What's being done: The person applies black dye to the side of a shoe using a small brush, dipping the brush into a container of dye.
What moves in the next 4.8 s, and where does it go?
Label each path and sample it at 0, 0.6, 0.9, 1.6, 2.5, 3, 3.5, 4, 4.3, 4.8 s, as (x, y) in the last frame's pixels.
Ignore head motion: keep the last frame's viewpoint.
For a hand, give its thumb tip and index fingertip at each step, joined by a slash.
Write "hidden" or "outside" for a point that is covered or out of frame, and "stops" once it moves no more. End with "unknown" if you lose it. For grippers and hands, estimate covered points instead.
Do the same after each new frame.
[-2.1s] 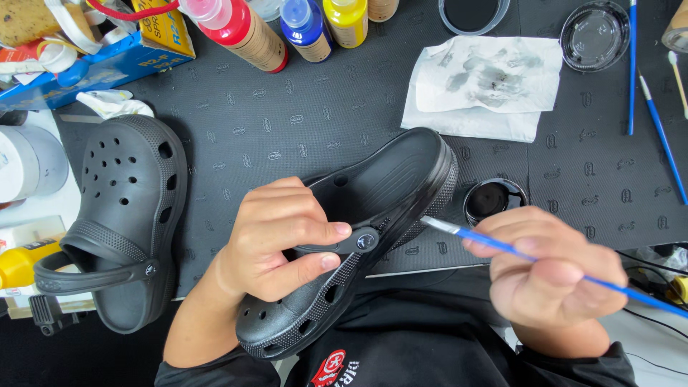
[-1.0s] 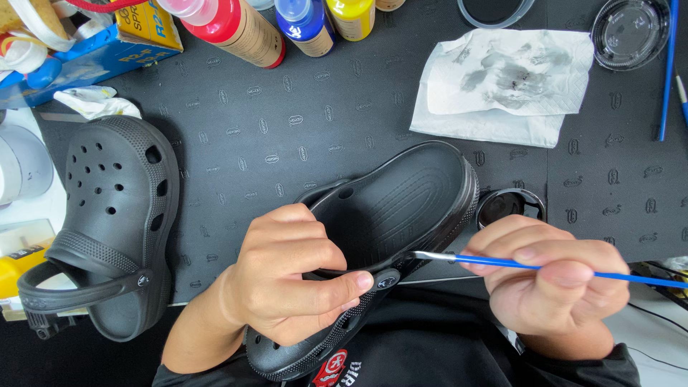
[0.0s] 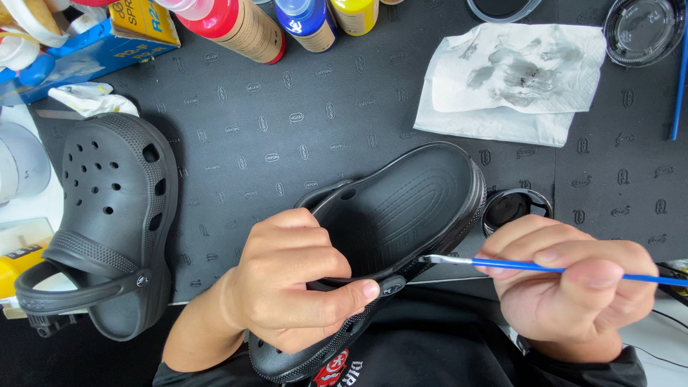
black clog shoe: (372, 260) (374, 259) (374, 259) (375, 255) (358, 268) stops
blue-handled paintbrush: (564, 271) (564, 296) (565, 302) (553, 329) (491, 357) (498, 343) (485, 345) (492, 344) (457, 383) (492, 347)
left hand: (364, 301)/(371, 295) (354, 302)/(366, 287) (353, 302)/(363, 283) (352, 300)/(363, 277) (339, 290)/(343, 260) stops
right hand: (612, 276)/(565, 253) (615, 319)/(559, 275) (626, 323)/(565, 281) (574, 351)/(519, 297) (477, 384)/(484, 332) (494, 374)/(504, 325) (483, 380)/(486, 327) outside/(499, 329) outside/(448, 360) outside/(490, 324)

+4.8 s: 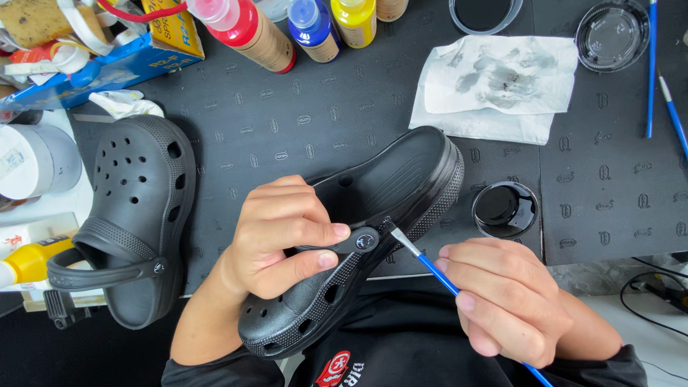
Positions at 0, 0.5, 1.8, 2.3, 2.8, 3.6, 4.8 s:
black clog shoe: (355, 241) (356, 240) (355, 239) (354, 240) (354, 238) (356, 239) (351, 254)
blue-handled paintbrush: (475, 310) (477, 335) (439, 352) (453, 354) (478, 338) (555, 282) (593, 219)
right hand: (475, 346)/(475, 291) (487, 382)/(478, 318) (435, 374)/(437, 333) (449, 366)/(453, 329) (485, 377)/(461, 317) (566, 294)/(541, 245) (620, 213)/(557, 210)

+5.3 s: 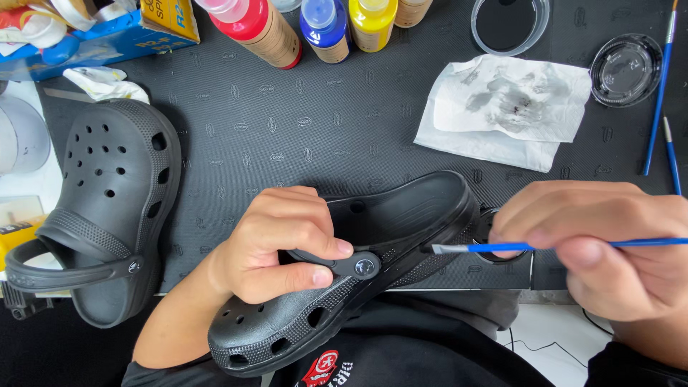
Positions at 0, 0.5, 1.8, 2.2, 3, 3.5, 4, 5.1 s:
black clog shoe: (351, 269) (356, 269) (364, 264) (365, 265) (361, 267) (356, 268) (344, 267) (342, 283)
blue-handled paintbrush: (575, 245) (564, 262) (540, 302) (547, 306) (551, 314) (535, 319) (519, 340) (603, 278)
left hand: (327, 281)/(339, 255) (332, 283)/(348, 262) (338, 289)/(354, 273) (337, 290)/(353, 273) (334, 284)/(350, 265) (330, 279)/(343, 257) (323, 274)/(334, 248) (325, 289)/(336, 260)
right hand: (570, 228)/(538, 231) (558, 243)/(535, 243) (511, 319)/(505, 289) (523, 311)/(519, 292) (511, 316)/(498, 291) (504, 318)/(488, 293) (491, 334)/(485, 302) (602, 269)/(568, 248)

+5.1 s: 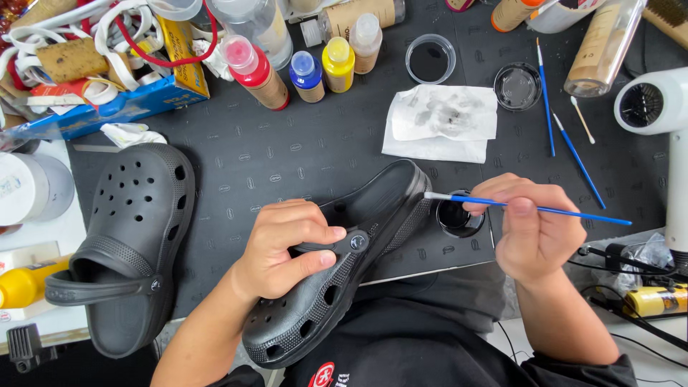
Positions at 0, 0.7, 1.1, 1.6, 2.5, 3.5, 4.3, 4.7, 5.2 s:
black clog shoe: (345, 256) (351, 245) stops
blue-handled paintbrush: (527, 207) (532, 220) (527, 216) (505, 235) (494, 226) (498, 234) (496, 237) (503, 233) (526, 200)
left hand: (331, 263)/(337, 237) (338, 269)/(347, 248) (341, 270)/(350, 249) (343, 267)/(350, 247) (347, 267)/(352, 251) (342, 265)/(349, 248) (339, 258)/(345, 239) (336, 257)/(342, 238) (333, 259)/(342, 239)
right hand: (523, 199)/(502, 196) (536, 210)/(511, 207) (535, 207)/(513, 206) (525, 230)/(500, 224) (488, 218)/(470, 221) (509, 224)/(494, 222) (495, 232)/(474, 227) (499, 231)/(486, 220) (529, 194)/(513, 189)

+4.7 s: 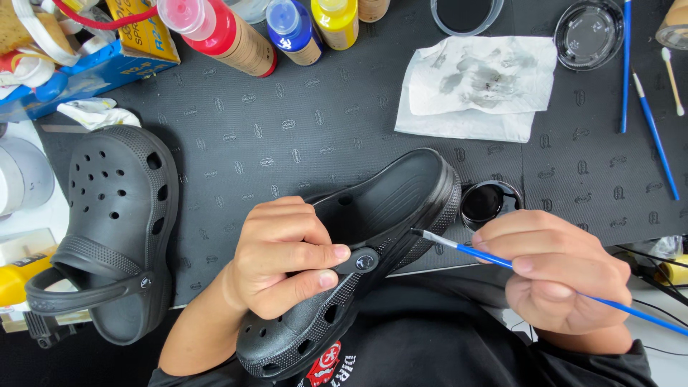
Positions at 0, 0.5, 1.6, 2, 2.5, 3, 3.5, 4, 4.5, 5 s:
black clog shoe: (353, 261) (351, 263) (349, 274) (337, 268) (339, 272) stops
blue-handled paintbrush: (550, 279) (590, 231) (579, 247) (626, 231) (583, 230) (569, 252) (548, 276) (534, 283) (548, 275) (546, 294)
left hand: (333, 278)/(341, 256) (331, 280)/(340, 257) (330, 286)/(337, 261) (317, 266)/(324, 239) (323, 272)/(327, 245) (323, 275)/(328, 246) stops
right hand: (546, 281)/(527, 252) (597, 227)/(571, 209) (578, 239)/(545, 224) (644, 235)/(586, 214) (591, 233)/(548, 220) (577, 254)/(537, 228) (548, 289)/(512, 253) (537, 286)/(501, 253) (563, 283)/(522, 248) (552, 299)/(525, 260)

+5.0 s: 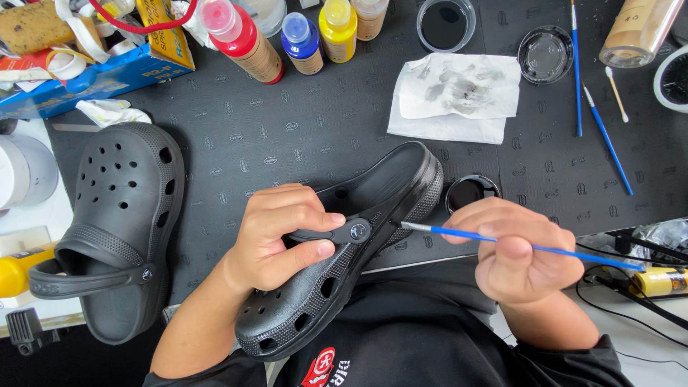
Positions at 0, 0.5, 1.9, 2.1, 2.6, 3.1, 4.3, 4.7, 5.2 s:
blue-handled paintbrush: (520, 244) (485, 297) (456, 304) (431, 325) (514, 275) (478, 297) (463, 299) (445, 318) (421, 334)
left hand: (329, 253)/(331, 226) (330, 252)/(333, 226) (335, 241)/(336, 215) (334, 240)/(336, 214) (332, 243)/(334, 217) (332, 246)/(336, 220) stops
right hand: (525, 241)/(502, 223) (465, 288)/(470, 260) (441, 312)/(454, 280) (442, 360)/(440, 308) (500, 276)/(493, 240) (470, 309)/(474, 271) (455, 305)/(465, 277) (450, 342)/(454, 305) (421, 349)/(430, 318)

